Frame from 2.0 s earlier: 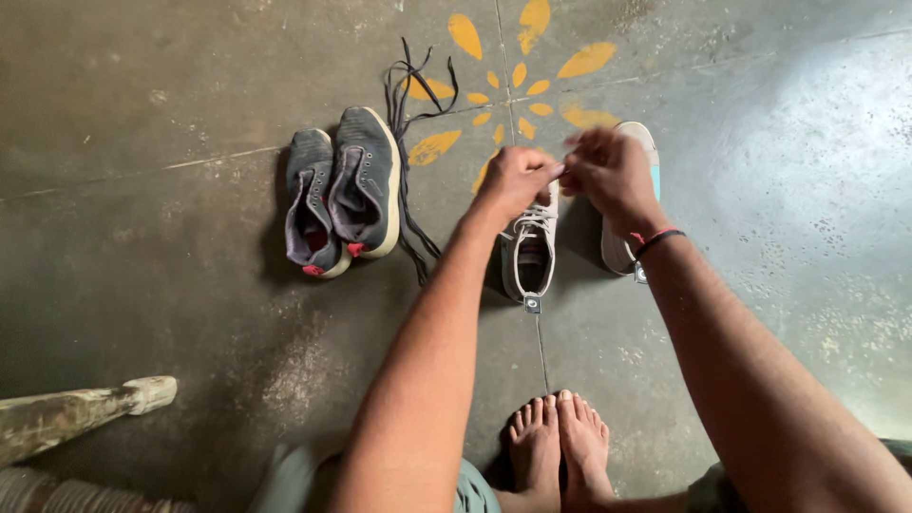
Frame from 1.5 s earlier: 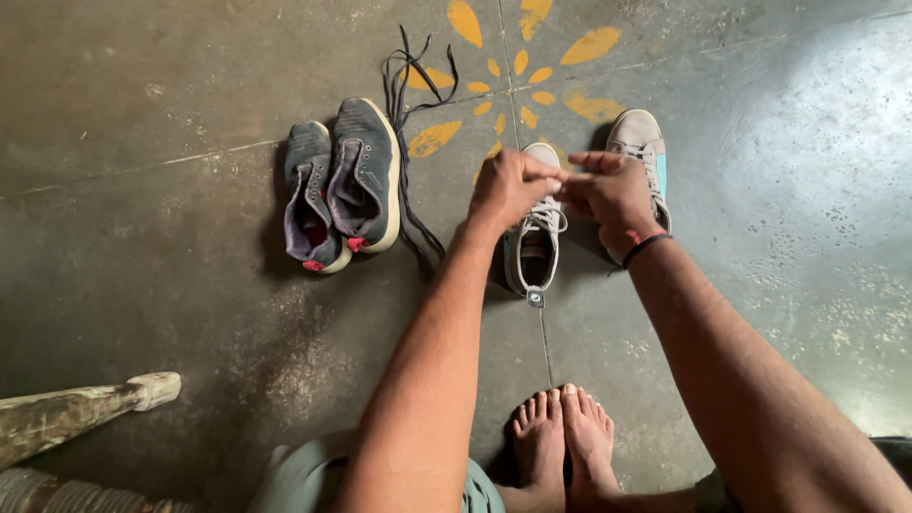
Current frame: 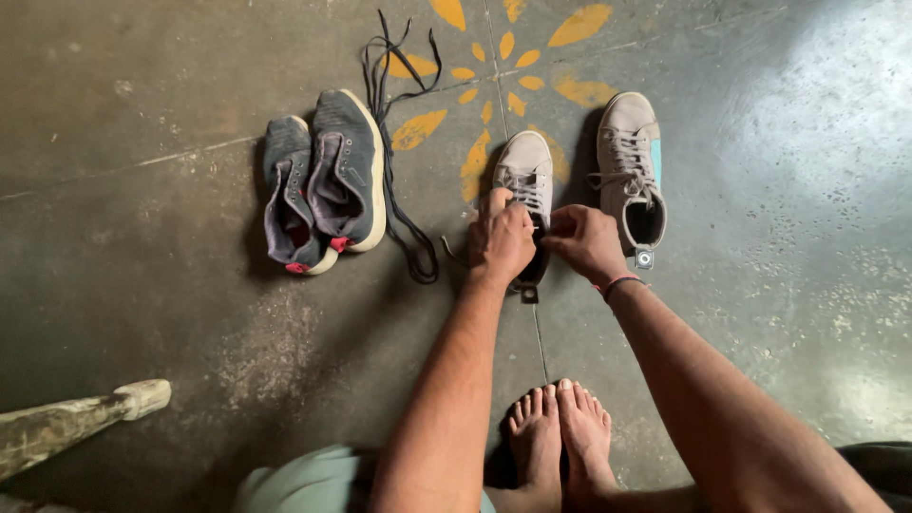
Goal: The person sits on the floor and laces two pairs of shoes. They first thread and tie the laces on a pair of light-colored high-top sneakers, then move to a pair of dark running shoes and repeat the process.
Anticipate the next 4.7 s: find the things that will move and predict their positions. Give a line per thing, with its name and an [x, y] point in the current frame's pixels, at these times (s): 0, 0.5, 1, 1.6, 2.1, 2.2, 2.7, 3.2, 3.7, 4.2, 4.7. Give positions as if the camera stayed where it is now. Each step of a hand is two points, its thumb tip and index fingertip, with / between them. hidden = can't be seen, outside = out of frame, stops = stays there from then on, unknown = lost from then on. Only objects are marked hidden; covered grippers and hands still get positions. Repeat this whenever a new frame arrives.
left hand: [527, 227]/[527, 223] [539, 230]/[536, 230] [543, 220]/[534, 220] [476, 225]/[485, 201] [476, 225]/[480, 203] [497, 234]/[506, 209] [516, 242]/[500, 238] [507, 238]/[490, 222] [533, 209]/[528, 206] [511, 234]/[506, 200] [501, 242]/[494, 231]
right hand: [547, 241]/[555, 220] [551, 234]/[549, 217] [551, 224]/[544, 221] [607, 181]/[606, 184] [717, 112]/[716, 80] [603, 182]/[607, 159] [548, 219]/[556, 222] [551, 236]/[559, 224] [537, 242]/[554, 225] [534, 213]/[540, 206] [560, 235]/[569, 210]

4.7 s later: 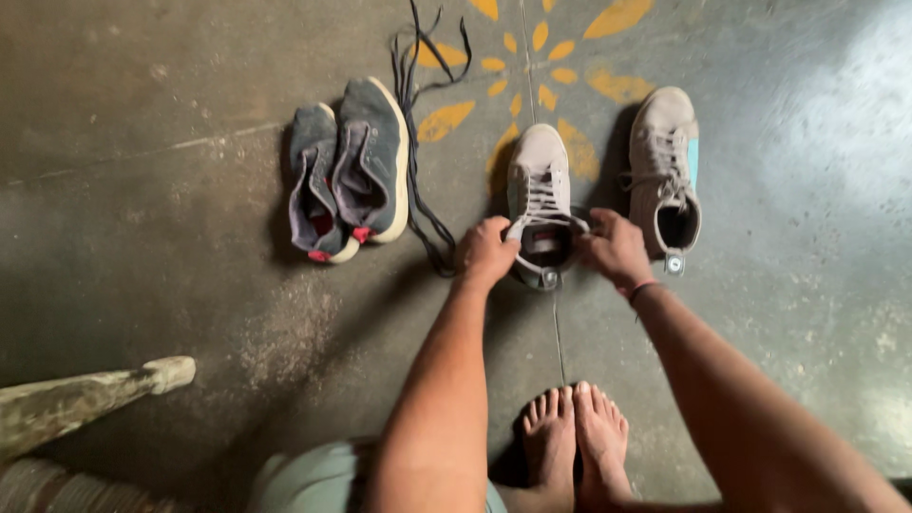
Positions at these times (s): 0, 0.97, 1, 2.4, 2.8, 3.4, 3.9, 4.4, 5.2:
left hand: [519, 245]/[513, 234] [521, 245]/[515, 234] [520, 245]/[515, 234] [496, 204]/[495, 223] [522, 146]/[511, 180] [584, 102]/[605, 87] [550, 199]/[555, 198] [540, 199]/[540, 210] [524, 221]/[525, 221]
right hand: [579, 241]/[590, 216] [569, 241]/[568, 219] [569, 241]/[568, 218] [588, 190]/[597, 215] [572, 151]/[581, 154] [559, 209]/[567, 213] [570, 232]/[573, 242] [548, 209]/[539, 200] [532, 225]/[552, 216]

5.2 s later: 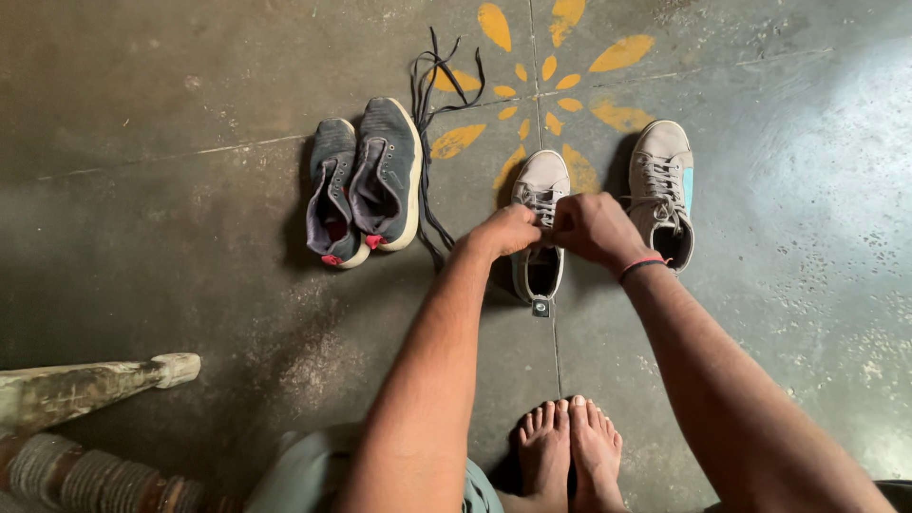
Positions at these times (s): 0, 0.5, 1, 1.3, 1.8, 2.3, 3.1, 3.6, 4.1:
left hand: [536, 235]/[536, 236] [481, 173]/[488, 193] [513, 231]/[511, 238] [530, 220]/[539, 230] [533, 250]/[526, 254] [525, 221]/[521, 223] [527, 213]/[548, 211] [542, 193]/[552, 200] [524, 216]/[529, 213]
right hand: [546, 238]/[566, 231] [562, 217]/[576, 216] [582, 245]/[594, 251] [545, 260]/[533, 256] [541, 253]/[538, 256] [539, 233]/[546, 221] [529, 258]/[526, 249] [549, 243]/[551, 243] [561, 254]/[567, 263]

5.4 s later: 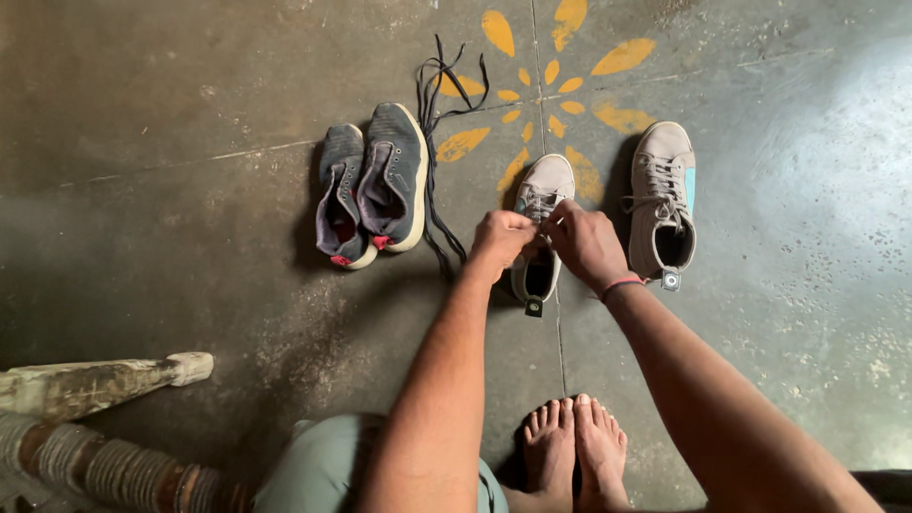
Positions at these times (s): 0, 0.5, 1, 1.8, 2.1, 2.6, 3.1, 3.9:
light grey high-top sneaker: [540, 228] [546, 239] [553, 212] [560, 209] [559, 219] [589, 200] [582, 200] [539, 211]
light grey high-top sneaker: [663, 198] [663, 198] [663, 198] [663, 198] [663, 198] [654, 202] [637, 200] [593, 200]
left hand: [541, 226]/[546, 227] [504, 245]/[488, 234] [526, 258]/[506, 209] [563, 228]/[559, 219] [562, 222]/[561, 214] [589, 224]/[586, 212] [595, 248]/[574, 220] [546, 269]/[529, 239]
right hand: [545, 226]/[554, 221] [589, 252]/[594, 247] [578, 249]/[605, 208] [580, 237]/[583, 232] [573, 239]/[583, 211] [663, 232]/[697, 223] [647, 247]/[668, 233] [614, 256]/[619, 226]

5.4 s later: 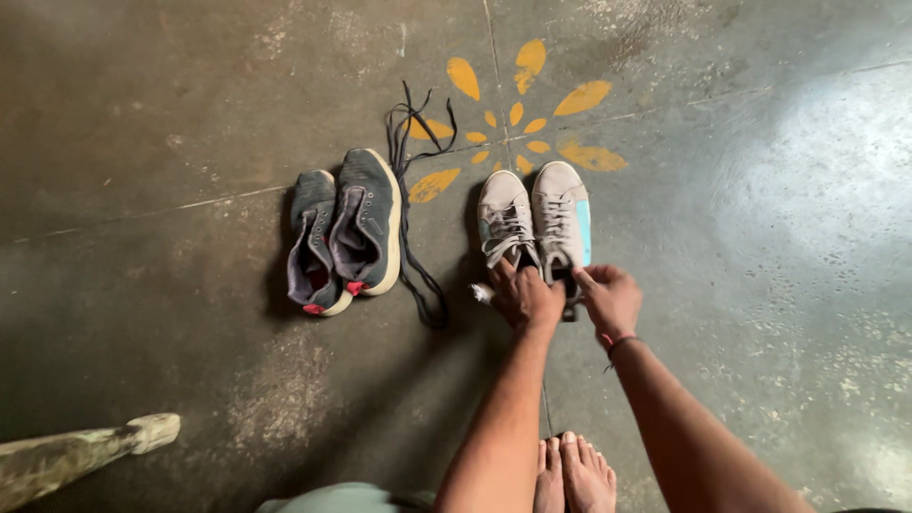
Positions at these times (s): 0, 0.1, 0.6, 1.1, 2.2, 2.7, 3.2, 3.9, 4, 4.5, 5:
light grey high-top sneaker: [507, 234] [499, 234] [481, 297] [496, 271] [520, 226] [517, 229] [520, 219] [526, 235] [520, 230] stops
light grey high-top sneaker: [561, 228] [554, 236] [548, 260] [563, 285] [574, 220] [578, 225] [574, 215] [585, 228] [578, 222] [576, 218] [577, 213]
left hand: [560, 283]/[531, 279] [532, 280]/[521, 271] [487, 233]/[486, 240] [469, 270]/[448, 259] [520, 207]/[514, 184] [504, 202]/[506, 198] [523, 197]/[539, 181] [526, 255]/[481, 237] [540, 288]/[492, 258] [521, 291]/[492, 255] [523, 295]/[488, 248]
right hand: [580, 268]/[584, 272] [609, 271]/[598, 277] [646, 282]/[661, 276] [600, 300]/[615, 294] [587, 187]/[573, 163] [579, 215]/[582, 197] [568, 199]/[576, 190] [604, 249]/[639, 235] [584, 283]/[615, 262] [578, 286]/[602, 248] [581, 280]/[606, 245]

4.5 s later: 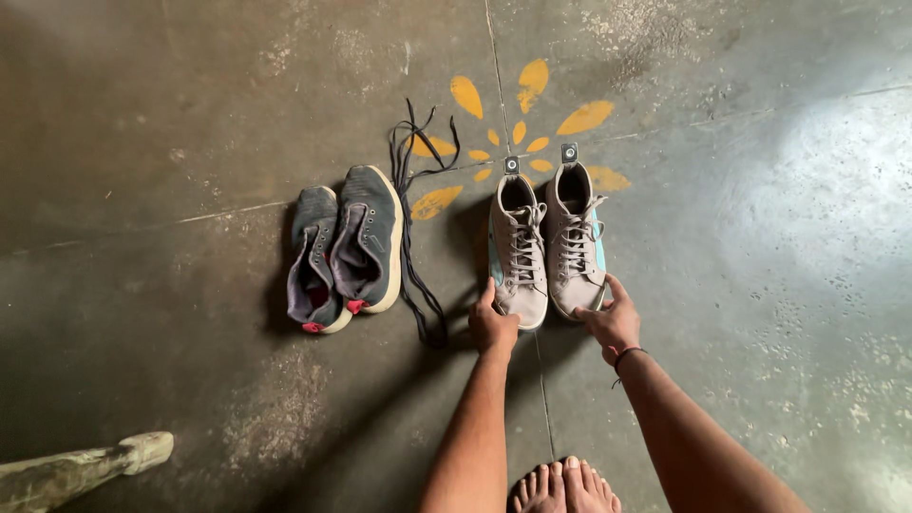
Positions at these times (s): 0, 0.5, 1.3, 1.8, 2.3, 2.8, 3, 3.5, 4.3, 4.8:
light grey high-top sneaker: [517, 252] [517, 249] [724, 205] [732, 227] stops
light grey high-top sneaker: [574, 242] [576, 238] [792, 201] [789, 233] stops
dark running shoe: [315, 259] [315, 259] [315, 259] [315, 259] [317, 253] [507, 259] [520, 267] [496, 269] [486, 252] [468, 215]
dark running shoe: [368, 239] [368, 239] [368, 239] [379, 242] [370, 233] [572, 254] [582, 266] [559, 260] [552, 241] [532, 202]
bunch of black shoelaces: [406, 218] [406, 218] [406, 218] [406, 218] [406, 218] [560, 352] [580, 363] [623, 272] [614, 265] [625, 230]
left hand: [519, 314]/[490, 276] [521, 319]/[485, 270] [709, 275]/[674, 221] [384, 245]/[383, 222] [319, 302]/[306, 255] [510, 307]/[493, 245] [515, 308]/[490, 256] [489, 300]/[478, 268] [554, 300]/[549, 294] [531, 282]/[522, 247]
right hand: [576, 312]/[602, 272] [580, 305]/[606, 269] [784, 278]/[794, 263] [524, 236]/[527, 212] [387, 269]/[412, 230] [593, 288]/[588, 262] [606, 300]/[595, 268] [597, 283]/[613, 253] [584, 220]/[588, 199] [648, 184]/[650, 181]

